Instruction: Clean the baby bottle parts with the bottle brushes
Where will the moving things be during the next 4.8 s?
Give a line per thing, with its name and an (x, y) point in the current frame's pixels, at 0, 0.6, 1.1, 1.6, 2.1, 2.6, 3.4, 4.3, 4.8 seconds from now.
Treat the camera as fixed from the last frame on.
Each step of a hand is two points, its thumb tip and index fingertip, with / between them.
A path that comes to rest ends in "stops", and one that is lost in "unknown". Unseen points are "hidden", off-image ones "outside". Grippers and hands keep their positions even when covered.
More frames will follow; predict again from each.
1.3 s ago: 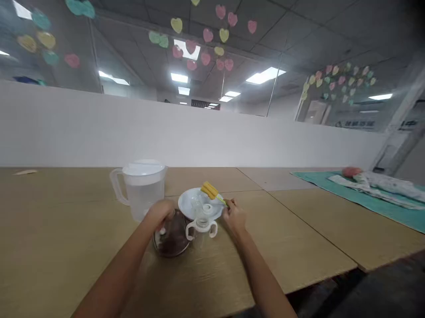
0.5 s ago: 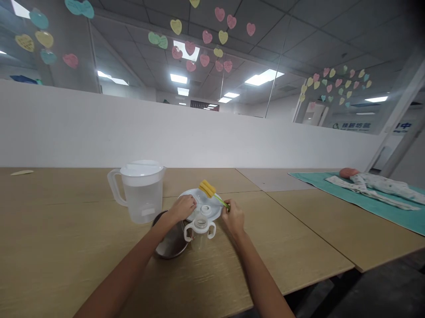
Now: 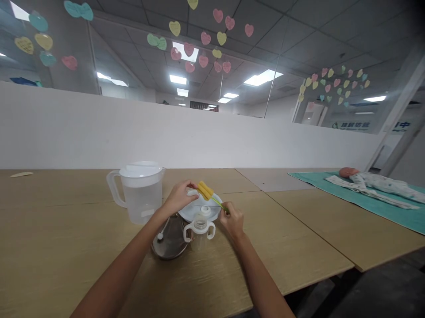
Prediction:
yellow sponge bottle brush with green handle: (210, 194) (209, 199) (214, 193) (214, 193) (213, 193) (218, 196) (217, 197) (215, 197) (212, 205)
clear bottle cap: (193, 192) (199, 194) (168, 214) (167, 216) (166, 220) (164, 224) stops
clear silicone nipple: (196, 211) (196, 211) (196, 211) (196, 211) (195, 209) (195, 189) (176, 232) (172, 241) (171, 243)
left hand: (198, 195)/(197, 189) (203, 193)/(202, 192) (163, 216)/(168, 209) (181, 208)/(180, 208) (192, 213)/(193, 212) (195, 190)/(191, 182) (174, 238)/(183, 226) (178, 234)/(185, 236) (181, 220)/(184, 218)

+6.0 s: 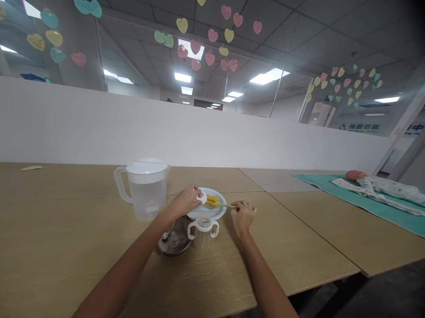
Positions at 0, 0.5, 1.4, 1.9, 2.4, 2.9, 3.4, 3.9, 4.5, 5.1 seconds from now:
yellow sponge bottle brush with green handle: (218, 203) (221, 199) (213, 203) (216, 201) (216, 200) (218, 200) (223, 197) (239, 187) (216, 194) (211, 201)
clear baby bottle with white handles: (203, 231) (203, 231) (203, 231) (203, 231) (203, 231) (208, 231) (213, 237) (205, 200) (188, 191) (196, 201)
white bottle collar ring: (202, 197) (204, 192) (190, 198) (174, 238) stops
left hand: (200, 202)/(201, 199) (202, 200)/(207, 186) (193, 202)/(187, 199) (182, 243)/(175, 235) (180, 250)/(178, 234) (208, 240)/(207, 221) (210, 246)/(214, 232) (206, 204)/(209, 185) (193, 194)/(196, 181) (200, 202)/(206, 197)
right hand: (238, 210)/(231, 207) (241, 209)/(234, 205) (234, 208)/(228, 205) (238, 208)/(233, 205) (238, 208)/(233, 205) (240, 208)/(234, 205) (242, 207)/(237, 204) (246, 203)/(240, 206) (229, 201)/(228, 200) (222, 205)/(224, 203)

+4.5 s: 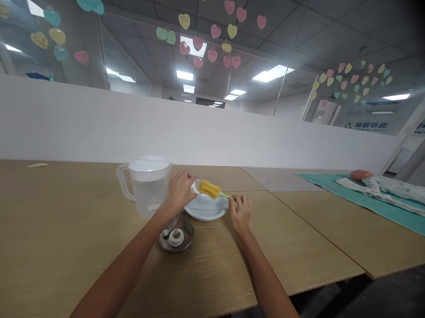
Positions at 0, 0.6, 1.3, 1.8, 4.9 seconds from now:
yellow sponge bottle brush with green handle: (218, 193) (213, 199) (229, 202) hidden (232, 218)
clear baby bottle with white handles: (190, 189) (198, 199) (193, 190) (216, 221) (212, 233)
bottle straw with white weighted ball: (171, 227) (171, 227) (171, 227) hidden (175, 214)
left hand: (195, 192)/(198, 179) (201, 200)/(208, 195) (199, 194)/(201, 183) (221, 222)/(225, 201) (178, 214)/(175, 210)
right hand: (231, 199)/(230, 198) (224, 203)/(226, 201) (242, 211)/(240, 209) (232, 215)/(234, 217) (246, 196)/(243, 199)

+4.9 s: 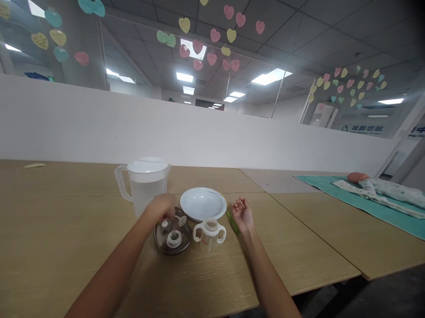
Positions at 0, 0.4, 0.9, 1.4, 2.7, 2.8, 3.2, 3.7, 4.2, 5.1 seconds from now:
bottle straw with white weighted ball: (173, 216) (190, 187) (204, 186) (204, 194) (206, 192) (207, 191) (209, 196) (212, 192) (205, 183) (208, 192)
left hand: (177, 215)/(174, 212) (191, 190)/(189, 196) (208, 186)/(207, 190) (208, 183)/(213, 188) (213, 198)/(216, 188) (214, 199)/(216, 191) (216, 203)/(213, 199) (214, 192)/(216, 188) (209, 184)/(206, 183) (211, 193)/(213, 192)
right hand: (244, 198)/(242, 201) (245, 201)/(243, 203) (245, 197)/(239, 197) (242, 196)/(238, 199) (223, 205)/(223, 203) (223, 207)/(222, 204) (223, 206)/(224, 205) (221, 209)/(224, 208) (233, 198)/(228, 203) (243, 194)/(236, 202)

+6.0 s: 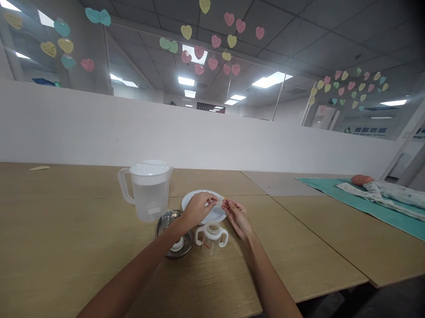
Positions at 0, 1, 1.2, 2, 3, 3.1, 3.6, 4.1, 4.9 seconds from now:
thin wire straw brush: hidden hidden hidden (223, 204) (222, 205) (224, 203) (229, 212) stops
left hand: (217, 203)/(221, 203) (214, 203)/(217, 203) (213, 205)/(216, 204) (210, 206)/(213, 205) (210, 206)/(211, 203) (210, 207)/(211, 202) (216, 210)/(217, 205) (214, 207)/(215, 206) (215, 207)/(218, 210)
right hand: (229, 202)/(228, 201) (231, 201)/(230, 200) (229, 202)/(228, 201) (225, 204)/(222, 202) (223, 205)/(217, 204) (229, 202)/(223, 202) (224, 212)/(220, 214) (227, 216)/(222, 211) (229, 214)/(227, 208)

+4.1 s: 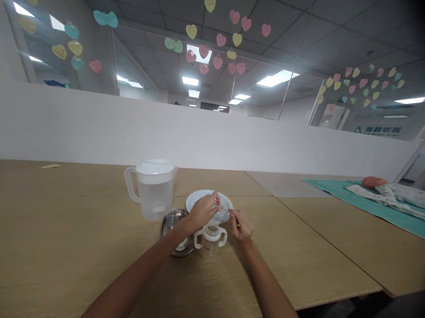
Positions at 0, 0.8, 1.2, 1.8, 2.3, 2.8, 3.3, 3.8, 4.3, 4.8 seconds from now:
bottle straw with white weighted ball: (218, 206) (223, 206) (223, 206) (228, 204) (225, 201) (228, 206) (224, 200) (218, 204) (212, 212) (210, 212)
thin wire straw brush: (231, 212) (233, 210) (234, 212) (236, 211) (239, 216) (238, 213) (258, 217) (244, 212) (231, 208) (228, 209)
left hand: (218, 207)/(219, 206) (218, 207)/(221, 210) (219, 207)/(221, 209) (225, 208)/(226, 211) (222, 202)/(222, 204) (227, 208)/(225, 211) (222, 202)/(220, 204) (216, 203)/(220, 205) (209, 210)/(215, 212) (211, 215)/(215, 216)
right hand: (231, 216)/(226, 211) (233, 214)/(231, 208) (237, 215)/(235, 214) (233, 213)/(231, 212) (244, 219)/(242, 218) (237, 214)/(231, 212) (262, 214)/(253, 213) (256, 206)/(247, 211) (237, 207)/(233, 211) (234, 207)/(230, 210)

